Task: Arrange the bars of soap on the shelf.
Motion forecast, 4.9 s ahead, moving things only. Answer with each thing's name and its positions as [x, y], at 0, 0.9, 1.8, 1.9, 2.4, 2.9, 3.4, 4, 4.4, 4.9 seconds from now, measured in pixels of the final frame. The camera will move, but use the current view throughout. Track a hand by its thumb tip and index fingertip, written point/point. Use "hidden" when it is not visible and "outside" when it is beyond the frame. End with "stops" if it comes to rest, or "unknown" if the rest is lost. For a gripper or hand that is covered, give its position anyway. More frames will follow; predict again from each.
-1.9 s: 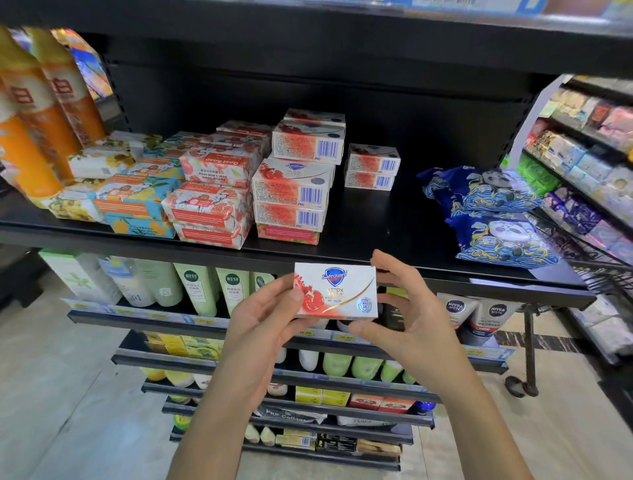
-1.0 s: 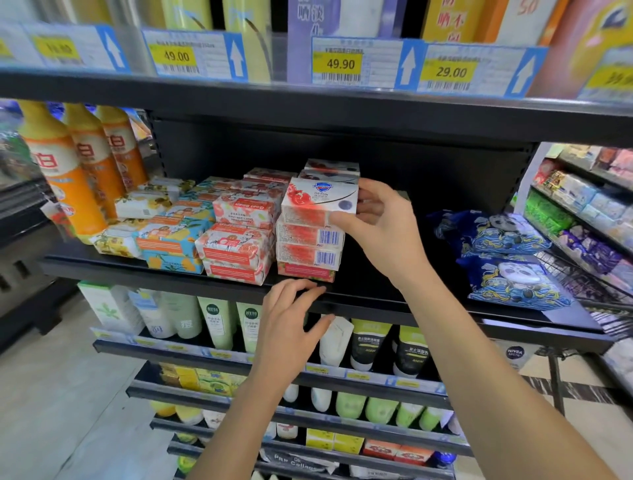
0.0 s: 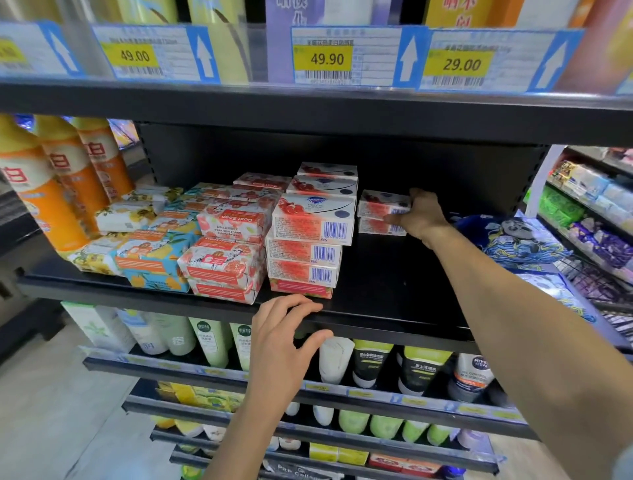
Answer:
white and red Safeguard soap box: [384, 205] [389, 344] [375, 362] [374, 361] [366, 360] [368, 362] [364, 357] [367, 365] [363, 357] [369, 365]
left hand: [328, 329]/[318, 308] [342, 338]/[341, 318] [330, 361]/[340, 337] [323, 358]/[342, 349] [329, 358]/[332, 343] [332, 361]/[326, 324] [329, 366]/[335, 346] [334, 372]/[329, 341] [321, 358]/[339, 363] [336, 374]/[330, 343]
right hand: [380, 219]/[406, 194] [392, 372]/[418, 311] [402, 373]/[403, 340] [405, 376]/[407, 339] [408, 365]/[396, 338] [387, 377]/[396, 336] [390, 396]/[397, 328] [403, 373]/[393, 344] [396, 382]/[394, 341] [403, 364]/[396, 348]

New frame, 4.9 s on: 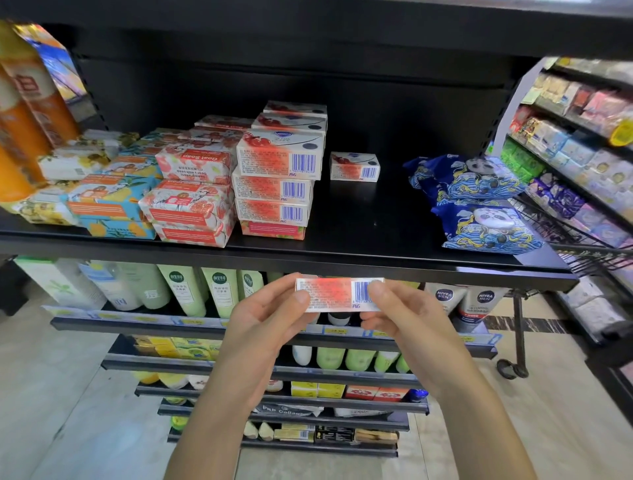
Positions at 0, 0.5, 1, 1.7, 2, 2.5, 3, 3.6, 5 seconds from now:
white and red Safeguard soap box: [339, 295] [335, 293] [337, 272] [303, 100] [292, 106] stops
white and red Safeguard soap box: [354, 167] [354, 167] [354, 167] [354, 167] [354, 167] [354, 164] [353, 167] [359, 255] [331, 290]
left hand: [307, 299]/[302, 278] [290, 287]/[303, 278] [303, 279]/[303, 253] [307, 269]/[301, 248] [307, 268]/[301, 248] [306, 268]/[301, 248] [306, 267]/[301, 248] [320, 266]/[303, 234] [296, 288]/[310, 284]
right hand: [369, 285]/[365, 280] [365, 321]/[366, 269] [352, 302]/[370, 243] [313, 114]/[326, 95] [310, 106]/[320, 101] [347, 180]/[366, 154] [347, 184]/[373, 160] [360, 287]/[390, 231] [364, 301]/[356, 271]

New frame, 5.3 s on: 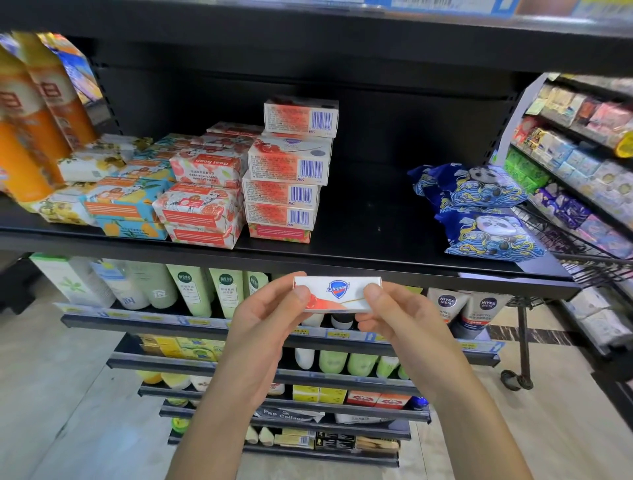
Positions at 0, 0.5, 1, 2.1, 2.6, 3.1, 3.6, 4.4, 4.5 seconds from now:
white and red Safeguard soap box: [337, 294] [335, 292] [334, 296] [334, 297] [335, 299] [329, 281] [348, 188] [297, 131] [297, 131]
left hand: [304, 294]/[311, 277] [286, 281]/[304, 280] [303, 298]/[306, 279] [304, 295]/[312, 289] [307, 291]/[303, 267] [292, 286]/[301, 273] [303, 269]/[293, 243] [304, 275]/[297, 252] [305, 274]/[298, 251]
right hand: [369, 292]/[362, 283] [364, 316]/[365, 269] [361, 295]/[361, 269] [365, 291]/[356, 278] [362, 296]/[359, 280] [351, 316]/[365, 252] [365, 225]/[389, 163] [340, 145]/[365, 124] [374, 169]/[393, 149]

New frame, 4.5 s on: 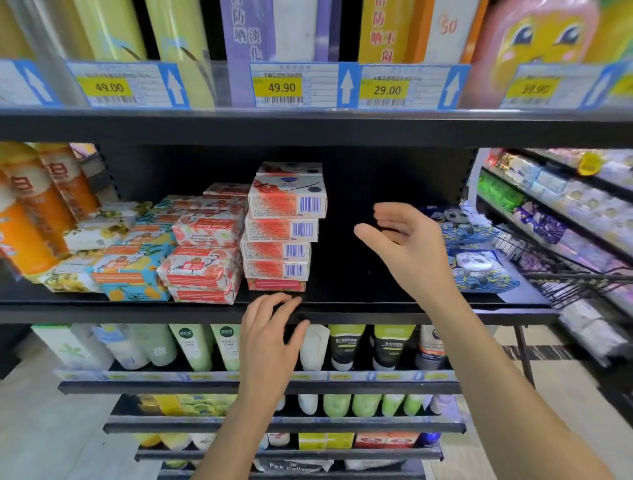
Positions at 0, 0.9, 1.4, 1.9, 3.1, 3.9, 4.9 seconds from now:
white and red Safeguard soap box: [291, 168] [291, 168] [291, 168] [291, 168] [291, 168] [291, 168] [363, 192]
white and red Safeguard soap box: [288, 196] [288, 196] [288, 196] [294, 198] [362, 225] stops
left hand: [303, 321]/[295, 299] [344, 318]/[330, 296] [344, 319]/[331, 295] [344, 317]/[330, 295] [344, 319]/[331, 295] [347, 321]/[335, 297] [296, 236]/[256, 203]
right hand: [357, 225]/[373, 205] [454, 296]/[477, 255] [443, 287]/[472, 245] [294, 211]/[314, 185] [360, 234]/[377, 216] [325, 179]/[335, 154] [370, 207]/[391, 180]

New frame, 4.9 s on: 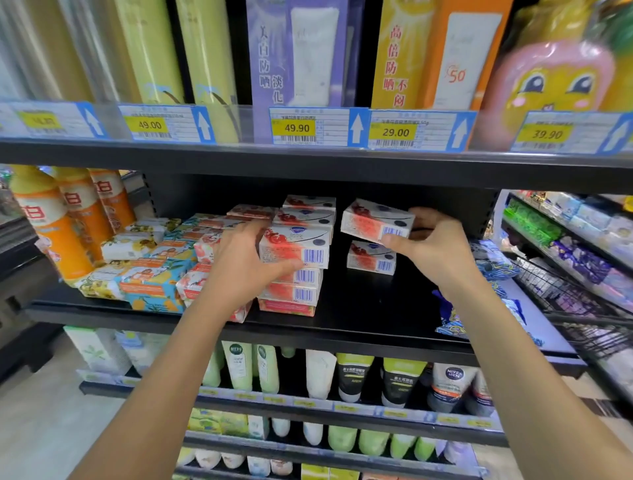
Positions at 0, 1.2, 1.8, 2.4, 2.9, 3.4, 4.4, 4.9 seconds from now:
white and red Safeguard soap box: [295, 246] [353, 325] [369, 298] [363, 275] stops
white and red Safeguard soap box: [377, 223] [365, 267] stops
white and red Safeguard soap box: [305, 218] [305, 218] [305, 218] [305, 218] [323, 226] [367, 244] [369, 302] [369, 299]
white and red Safeguard soap box: [296, 276] [296, 276] [296, 276] [296, 276] [296, 276] [289, 264] [310, 331] [344, 330]
left hand: [308, 262]/[273, 227] [352, 352]/[324, 297] [315, 352]/[305, 322] [315, 348]/[308, 323] [286, 291]/[274, 259] [296, 278]/[271, 233] [312, 360]/[295, 305] [343, 359]/[325, 302]
right hand: [383, 238]/[407, 212] [366, 349]/[370, 291] [375, 309]/[391, 279] [315, 244]/[333, 217] [322, 237]/[345, 214] [369, 257]/[393, 232] [370, 312]/[386, 297] [361, 362]/[373, 294]

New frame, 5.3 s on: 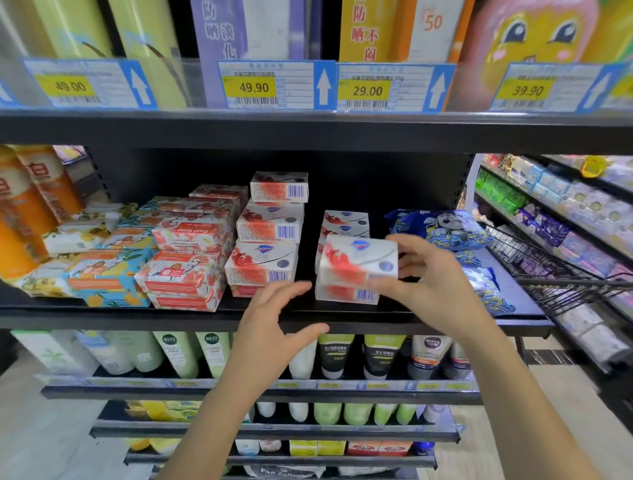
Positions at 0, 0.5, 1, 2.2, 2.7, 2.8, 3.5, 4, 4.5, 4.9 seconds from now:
white and red Safeguard soap box: [358, 261] [342, 208] [333, 194] stops
white and red Safeguard soap box: [279, 186] [279, 186] [278, 186] [352, 198] [360, 206] [352, 217] [344, 219] [344, 219] [344, 219] hidden
white and red Safeguard soap box: [270, 221] [270, 221] [270, 221] [271, 223] [274, 228] [277, 230] [317, 276] [352, 258] [348, 241] [342, 245]
left hand: [326, 327]/[313, 280] [309, 325]/[312, 303] [310, 325]/[313, 304] [274, 231]/[255, 199] [284, 240]/[260, 208] [278, 245]/[258, 206] [317, 301]/[300, 252] [312, 310]/[298, 263] [295, 328]/[292, 305] [296, 325]/[294, 301]
right hand: [366, 286]/[376, 246] [349, 218]/[364, 206] [291, 186]/[313, 156] [356, 212]/[373, 187] [359, 217]/[376, 199] [354, 227]/[365, 212] [343, 267]/[346, 232] [360, 280]/[368, 243] [345, 251]/[370, 219] [282, 217]/[304, 180]

